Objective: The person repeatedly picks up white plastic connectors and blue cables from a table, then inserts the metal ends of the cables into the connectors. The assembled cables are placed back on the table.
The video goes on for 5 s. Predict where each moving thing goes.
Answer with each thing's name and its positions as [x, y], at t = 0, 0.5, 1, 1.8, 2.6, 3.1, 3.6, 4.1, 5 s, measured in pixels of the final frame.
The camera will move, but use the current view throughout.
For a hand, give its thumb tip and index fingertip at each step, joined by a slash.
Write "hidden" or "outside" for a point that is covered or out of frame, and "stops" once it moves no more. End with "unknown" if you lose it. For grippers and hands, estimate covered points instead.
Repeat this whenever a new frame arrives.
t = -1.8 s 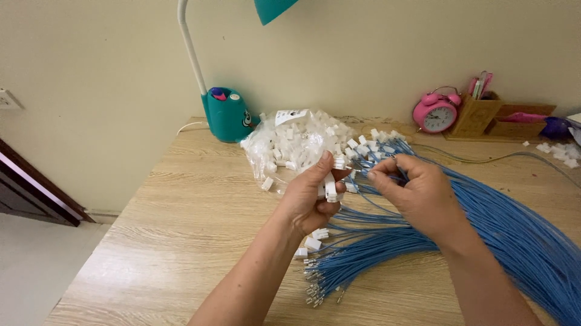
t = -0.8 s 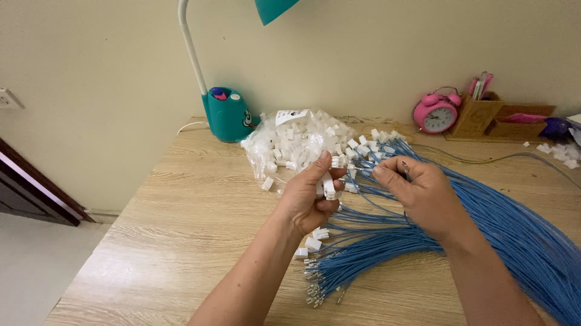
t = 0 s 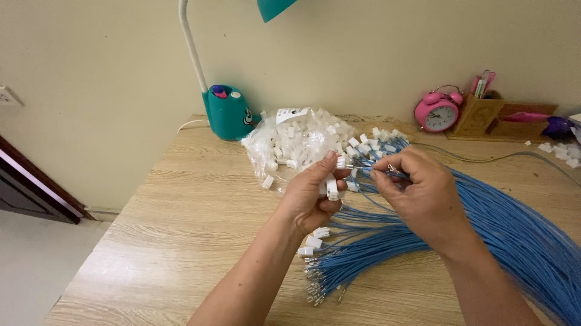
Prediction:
handful of white connectors: [330, 188] [331, 189] [337, 196] [325, 190] [320, 180] [330, 188] [333, 191] [340, 192] hidden
white plastic connector: hidden hidden hidden hidden hidden hidden [358, 171] [361, 170] [375, 171]
blue cable with metal tip: [397, 175] [384, 184] [380, 187] [360, 169] [369, 165] [352, 173] [388, 168] [390, 170] hidden
left hand: [333, 151]/[339, 160] [334, 150]/[333, 162] [343, 157]/[342, 169] [332, 156]/[328, 162] [325, 163]/[334, 151] [336, 157]/[341, 167] [337, 165]/[340, 168] [352, 160]/[353, 169] [364, 165]/[375, 163]
right hand: [371, 173]/[376, 168] [377, 176]/[372, 173] [368, 180]/[366, 179] [368, 166]/[362, 164] [368, 167]/[371, 159] [342, 178]/[350, 175] [366, 172]/[372, 165] [361, 178]/[368, 162] [388, 165]/[387, 157]

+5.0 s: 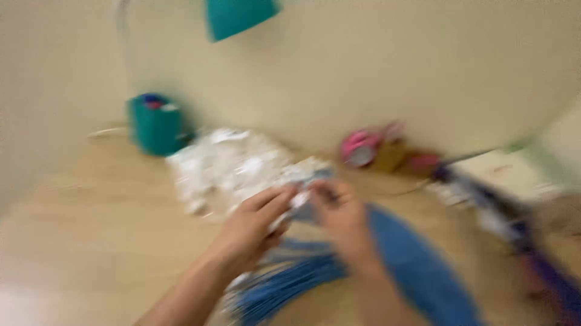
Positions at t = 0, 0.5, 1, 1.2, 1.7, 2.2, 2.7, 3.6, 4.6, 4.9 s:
handful of white connectors: hidden hidden hidden hidden [267, 213] [266, 216] [267, 215] [270, 218] [275, 219] [276, 220]
white plastic connector: [300, 198] hidden hidden hidden [280, 189] [283, 192] [281, 191] [288, 197] stops
left hand: [289, 192]/[300, 191] [260, 186]/[265, 177] [262, 177]/[267, 173] [258, 187]/[256, 187] [274, 181]/[274, 190] [276, 183]/[276, 191] [276, 181]/[276, 193] [280, 187]/[278, 195] stops
right hand: [312, 193]/[312, 186] [310, 199]/[316, 183] [305, 203]/[303, 204] [303, 218]/[301, 225] [308, 199]/[306, 196] [306, 202]/[306, 202] [308, 200]/[307, 202] [306, 203]/[306, 209] [299, 208]/[300, 210] [298, 208]/[299, 210]

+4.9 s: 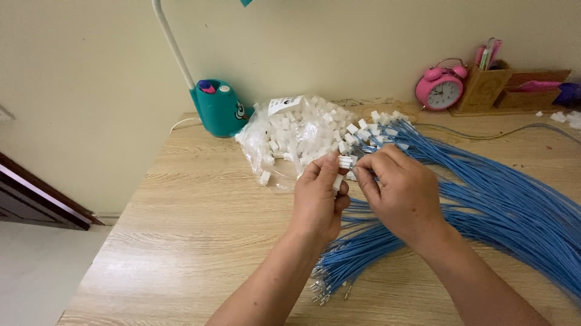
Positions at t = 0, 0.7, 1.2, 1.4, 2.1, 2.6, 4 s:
handful of white connectors: [338, 184] [335, 184] [301, 171] [295, 165] [279, 156] stops
white plastic connector: [346, 162] [346, 162] [383, 141] hidden hidden hidden hidden
blue cable with metal tip: [356, 167] [355, 165] [399, 150] hidden hidden hidden hidden
bunch of blue cables with white connectors: [363, 210] [363, 210] [363, 210] [363, 210] [332, 212] [328, 211] [333, 204]
blue cable with white connector: hidden hidden [338, 238] [338, 238] [338, 238] [338, 238] [324, 222]
left hand: [332, 152]/[340, 159] [333, 152]/[339, 159] [299, 145]/[304, 148] [290, 146]/[297, 140] [273, 135]/[281, 130] [277, 134]/[281, 128] [278, 134]/[282, 129]
right hand: [358, 170]/[359, 172] [359, 165]/[358, 171] [397, 147]/[397, 143] [401, 149]/[415, 118] [347, 209]/[351, 204] [335, 238]/[331, 223] [329, 217]/[329, 186]

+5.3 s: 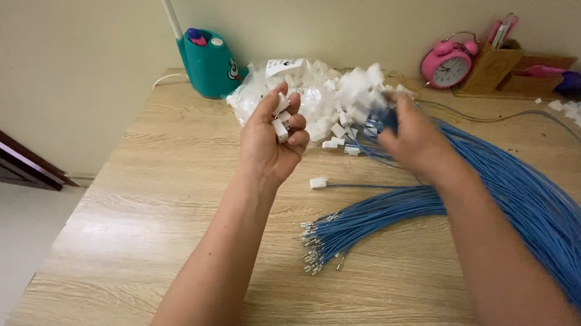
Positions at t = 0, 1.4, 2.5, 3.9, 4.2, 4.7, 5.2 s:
handful of white connectors: [281, 120] [283, 118] [286, 118] [318, 159] [319, 159] [321, 159] [322, 165]
bunch of blue cables with white connectors: [386, 118] [389, 134] [389, 134] hidden hidden hidden hidden
blue cable with metal tip: hidden hidden [338, 198] [370, 136] [374, 138] [372, 139] [378, 142]
blue cable with metal tip: hidden hidden [345, 182] [390, 134] [391, 139] [391, 140] [390, 145]
left hand: [275, 93]/[285, 88] [279, 89]/[285, 81] [281, 91]/[289, 82] [329, 126]/[333, 120] [334, 132]/[335, 123] [334, 129]/[335, 124] [338, 134]/[338, 128]
right hand: [385, 138]/[384, 101] [348, 214]/[344, 206] [361, 181]/[355, 182] [376, 137]/[372, 146] [376, 141]/[373, 152] [376, 142]/[375, 155] [370, 148]/[374, 156]

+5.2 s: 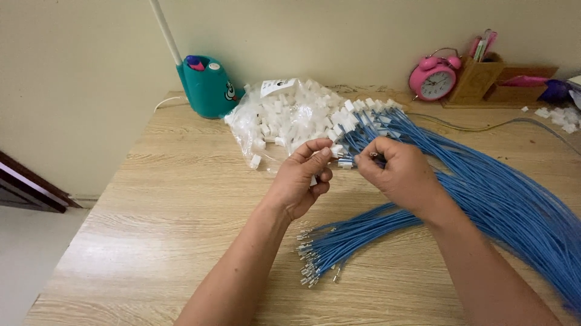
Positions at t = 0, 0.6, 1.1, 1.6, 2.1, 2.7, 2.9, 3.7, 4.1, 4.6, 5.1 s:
handful of white connectors: [314, 179] hidden hidden hidden [313, 176] [329, 183] [329, 184] [320, 187] [311, 181] stops
white plastic connector: [336, 150] [336, 155] [334, 153] [306, 186] stops
white plastic connector: hidden hidden hidden hidden [320, 161] [333, 163] [334, 164] [342, 162] [330, 156] stops
blue cable with metal tip: [352, 157] [351, 156] [346, 154] [351, 193] stops
blue cable with metal tip: [377, 158] [368, 160] [357, 162] [347, 165] [344, 164] [347, 165] [351, 168] [358, 164] [347, 161] stops
left hand: [328, 149]/[328, 143] [335, 159]/[335, 148] [334, 157]/[332, 145] [310, 150]/[302, 145] [320, 164]/[323, 141] [338, 170]/[336, 136] [339, 171]/[336, 133] [334, 153]/[338, 157] [321, 153]/[328, 149] stops
right hand: [358, 162]/[362, 169] [353, 158]/[353, 165] [352, 153]/[351, 163] [347, 165]/[348, 168] [344, 169]/[344, 167] [342, 170]/[341, 170] [337, 172]/[336, 165] [346, 170]/[345, 158] [349, 167]/[351, 167] [355, 163]/[355, 172] [357, 165]/[359, 173]

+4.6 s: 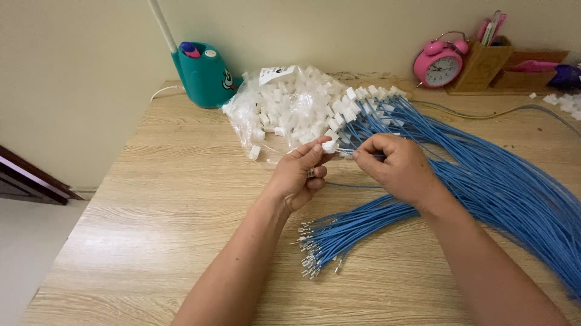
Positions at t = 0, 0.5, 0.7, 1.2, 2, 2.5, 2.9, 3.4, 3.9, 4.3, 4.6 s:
white plastic connector: [330, 147] [332, 148] [334, 148] [335, 149] [341, 152] [308, 189] [308, 189] hidden hidden hidden hidden
blue cable with metal tip: [350, 151] [353, 152] [351, 152] [353, 152] [354, 156] [357, 189] stops
few blue cables with metal tips: hidden hidden hidden hidden hidden [328, 220] [321, 218] [344, 154] stops
left hand: [321, 145]/[328, 138] [323, 146]/[330, 139] [325, 147]/[332, 139] [326, 147]/[332, 139] [335, 151]/[337, 141] [310, 143]/[312, 138] [308, 142]/[314, 139] [327, 139]/[337, 144] [331, 146]/[334, 142] stops
right hand: [358, 153]/[358, 162] [360, 156]/[362, 163] [358, 157]/[360, 163] [362, 156]/[363, 163] [352, 156]/[354, 162] [330, 223]/[337, 221] [323, 215]/[332, 217] [353, 155]/[350, 165] [359, 148]/[355, 158] [357, 152]/[356, 156] [354, 154]/[352, 156]

